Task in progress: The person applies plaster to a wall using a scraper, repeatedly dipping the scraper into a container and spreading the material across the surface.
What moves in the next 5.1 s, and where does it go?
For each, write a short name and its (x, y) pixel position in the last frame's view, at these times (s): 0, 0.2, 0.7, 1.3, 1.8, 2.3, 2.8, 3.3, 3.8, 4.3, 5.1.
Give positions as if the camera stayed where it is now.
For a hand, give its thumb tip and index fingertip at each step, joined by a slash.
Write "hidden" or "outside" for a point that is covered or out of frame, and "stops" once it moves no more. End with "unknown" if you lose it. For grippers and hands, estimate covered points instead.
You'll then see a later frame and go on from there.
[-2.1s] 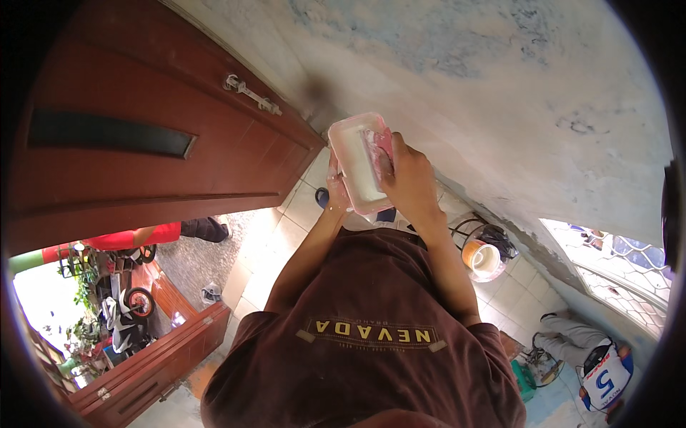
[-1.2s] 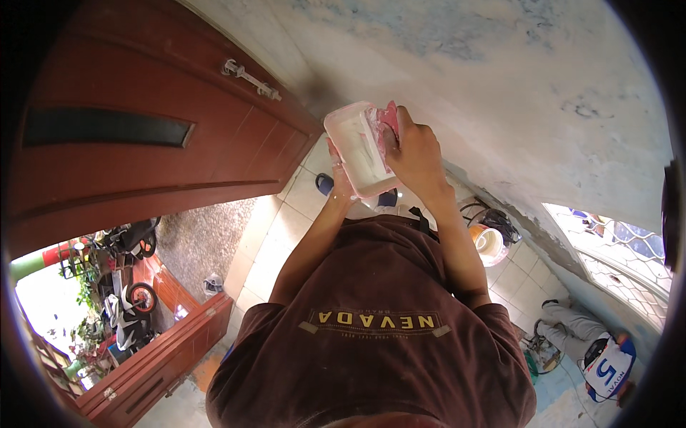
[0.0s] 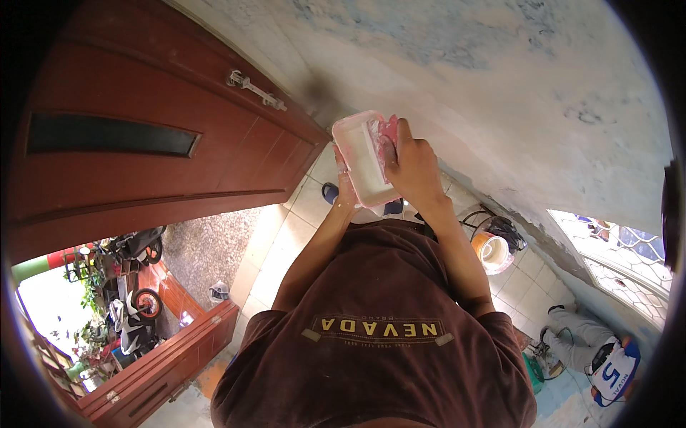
pink plastic container: (367, 158) (370, 156) (374, 152) (362, 149) (318, 135) (286, 134) (280, 144) (272, 140) (274, 145) (277, 148) (265, 145)
red plastic scraper: (385, 139) (372, 150) (417, 154) (429, 130) (401, 21) hidden hidden hidden outside outside hidden
left hand: (335, 146)/(370, 131) (337, 144)/(373, 131) (352, 148)/(379, 135) (336, 142)/(362, 130) (293, 131)/(319, 119) (261, 124)/(285, 118) (256, 129)/(281, 127) (254, 127)/(277, 123) (246, 132)/(271, 127) (253, 137)/(277, 132) (239, 138)/(261, 128)
right hand: (386, 151)/(394, 129) (375, 154)/(385, 135) (425, 138)/(411, 131) (438, 128)/(419, 118) (434, 15)/(424, 5) unknown

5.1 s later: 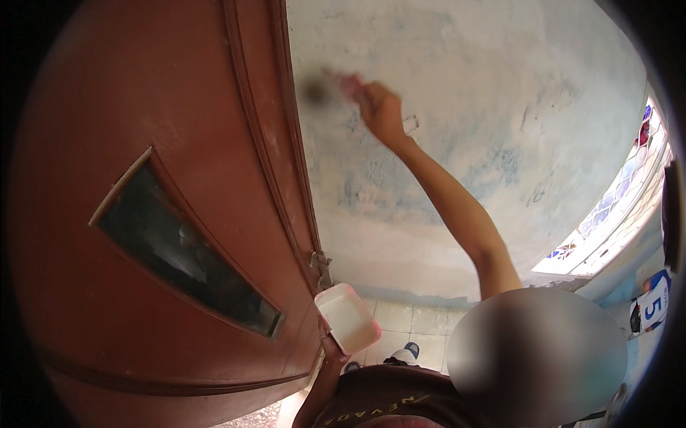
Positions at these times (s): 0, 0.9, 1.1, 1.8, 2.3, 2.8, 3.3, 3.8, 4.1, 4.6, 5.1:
red plastic scraper: (348, 86) (384, 14) (365, 87) (392, 116) (442, 56) (380, 50) (356, 129) (355, 157) (358, 136) (362, 203) (372, 305)
left hand: (317, 317)/(337, 305) (324, 319)/(345, 308) (322, 318)/(342, 306) (331, 312)/(352, 303) (333, 310)/(356, 302) (331, 313)/(354, 304) (332, 312)/(354, 301) (325, 305)/(350, 292) (324, 307)/(348, 297) (323, 308)/(343, 297) (335, 306)/(355, 295)
right hand: (357, 94)/(358, 95) (394, 31)/(380, 9) (360, 99)/(355, 83) (401, 123)/(391, 108) (450, 71)/(443, 55) (391, 64)/(375, 49) (370, 130)/(359, 123) (354, 164)/(349, 148) (370, 143)/(359, 132) (378, 203)/(368, 196) (377, 306)/(382, 302)

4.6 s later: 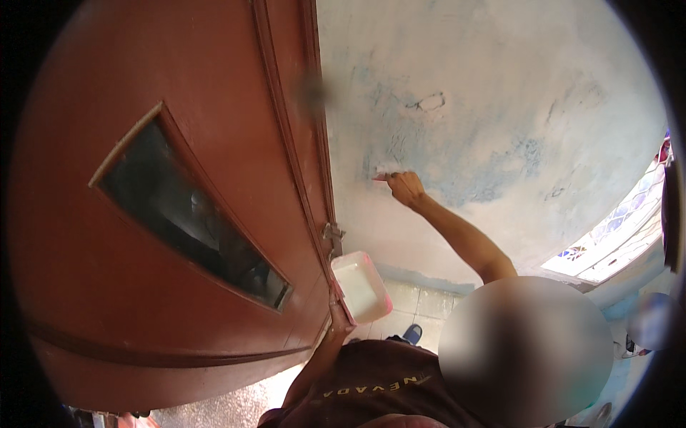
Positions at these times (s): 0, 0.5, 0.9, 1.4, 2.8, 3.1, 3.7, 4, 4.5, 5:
pink plastic container: (361, 287) (364, 288) (371, 297) (371, 297) (361, 286) (354, 289) (360, 292) (363, 291) (357, 290) (359, 288)
red plastic scraper: (384, 177) (386, 283) (403, 292) (380, 304) (426, 162) (405, 45) (469, 65) (437, 44) (410, 83) (401, 155)
left hand: (335, 281)/(356, 271) (347, 281)/(369, 271) (348, 285)/(379, 278) (342, 293)/(371, 285) (332, 281)/(356, 268) (325, 288)/(346, 274) (330, 287)/(350, 277) (333, 285)/(355, 276) (329, 286)/(349, 275) (330, 283)/(350, 273)
right hand: (401, 178)/(391, 169) (390, 285)/(397, 281) (409, 291)/(413, 290) (383, 309)/(390, 300) (436, 164)/(431, 156) (408, 62)/(401, 43) (468, 78)/(465, 59) (428, 56)/(427, 36) (419, 95)/(407, 74) (411, 158)/(393, 142)

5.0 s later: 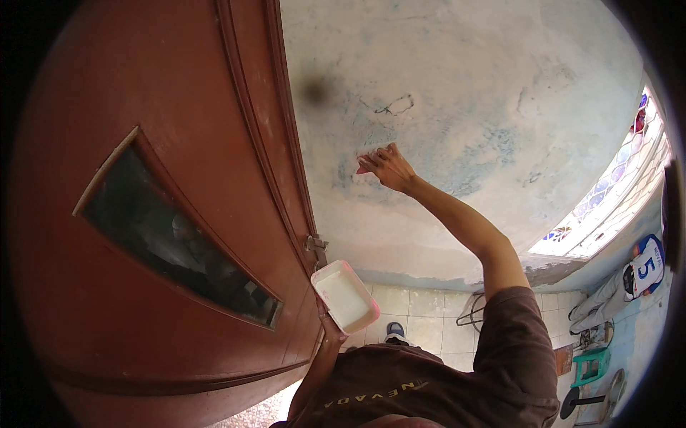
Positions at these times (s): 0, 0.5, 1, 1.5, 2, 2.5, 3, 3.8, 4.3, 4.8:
pink plastic container: (345, 296) (353, 300) (367, 294) (367, 294) (363, 300) (359, 298) (346, 305) (371, 290) (354, 305) (347, 307)
red plastic scraper: (370, 162) (370, 67) (413, 61) (412, 170) (442, 54) (395, 123) (347, 110) (451, 101) (362, 43) (386, 199)
left hand: (316, 296)/(334, 284) (323, 296)/(347, 284) (339, 289)/(363, 281) (338, 287)/(360, 280) (335, 296)/(357, 288) (333, 295)/(355, 287) (317, 303)/(338, 289) (344, 284)/(364, 276) (326, 302)/(348, 290) (323, 301)/(347, 288)
right hand: (380, 162)/(361, 150) (384, 82)/(362, 65) (431, 76)/(410, 56) (419, 175)/(407, 160) (452, 67)/(446, 51) (408, 133)/(395, 118) (356, 120)/(348, 104) (454, 115)/(454, 96) (381, 59)/(364, 42) (396, 201)/(388, 193)

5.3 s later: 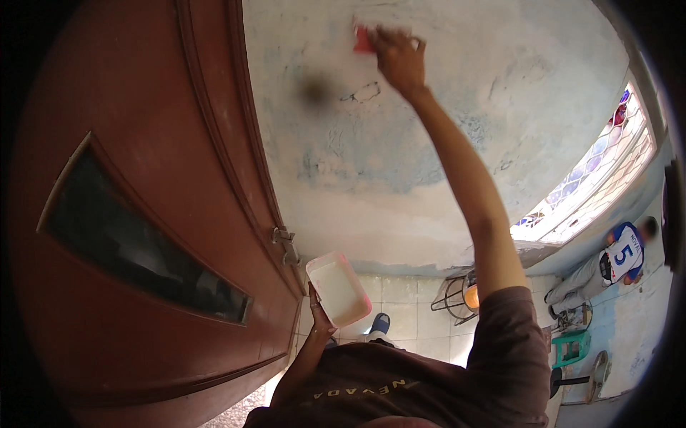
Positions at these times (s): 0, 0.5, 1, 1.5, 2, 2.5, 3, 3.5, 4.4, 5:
pink plastic container: (339, 289) (327, 287) (330, 287) (331, 286) (323, 286) (333, 284) (331, 286) stops
red plastic scraper: (372, 40) (375, 130) (377, 157) (400, 29) (356, 180) (400, 128) (419, 55) (370, 198) (381, 116) (365, 138)
left hand: (310, 283)/(333, 275) (301, 283)/(319, 275) (303, 285)/(322, 275) (304, 282)/(325, 274) (297, 281)/(316, 273) (304, 281)/(324, 272) (305, 283)/(324, 275) (300, 281)/(319, 273) (304, 277)/(323, 269) (303, 284)/(322, 275)
right hand: (385, 54)/(371, 36) (385, 136)/(375, 123) (381, 167)/(374, 152) (408, 46)/(398, 30) (363, 184)/(355, 174) (405, 145)/(397, 126) (429, 72)/(420, 55) (381, 198)/(372, 192) (399, 125)/(384, 110) (382, 139)/(370, 121)

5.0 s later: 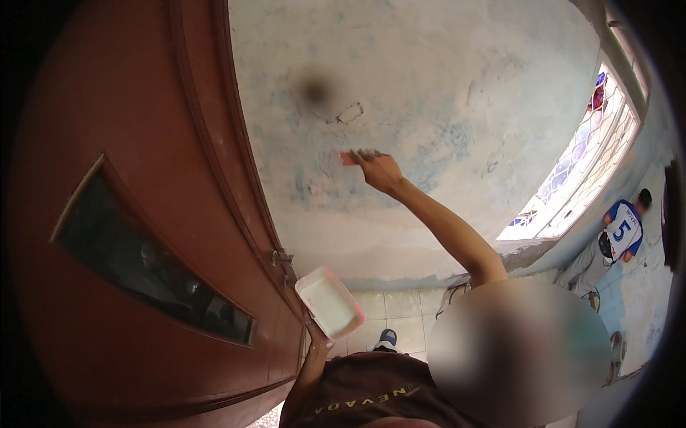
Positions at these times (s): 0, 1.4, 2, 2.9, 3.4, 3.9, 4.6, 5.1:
pink plastic container: (329, 304) (337, 305) (330, 312) (318, 313) (321, 317) (328, 319) (332, 317) (341, 317)
red plastic scraper: (354, 157) (352, 122) (310, 145) (310, 177) (358, 34) (340, 80) (308, 208) (450, 15)
left hand: (306, 305)/(324, 295) (305, 307)/(326, 296) (301, 313)/(322, 299) (290, 315)/(311, 298) (294, 317)/(311, 303) (302, 321)/(321, 307) (310, 322)/(326, 309) (318, 325)/(331, 307)
right hand: (371, 157)/(357, 140) (369, 133)/(352, 115) (307, 156)/(301, 140) (324, 180)/(306, 172) (363, 47)/(361, 26) (358, 90)/(339, 77) (322, 208)/(314, 204) (451, 33)/(446, 13)

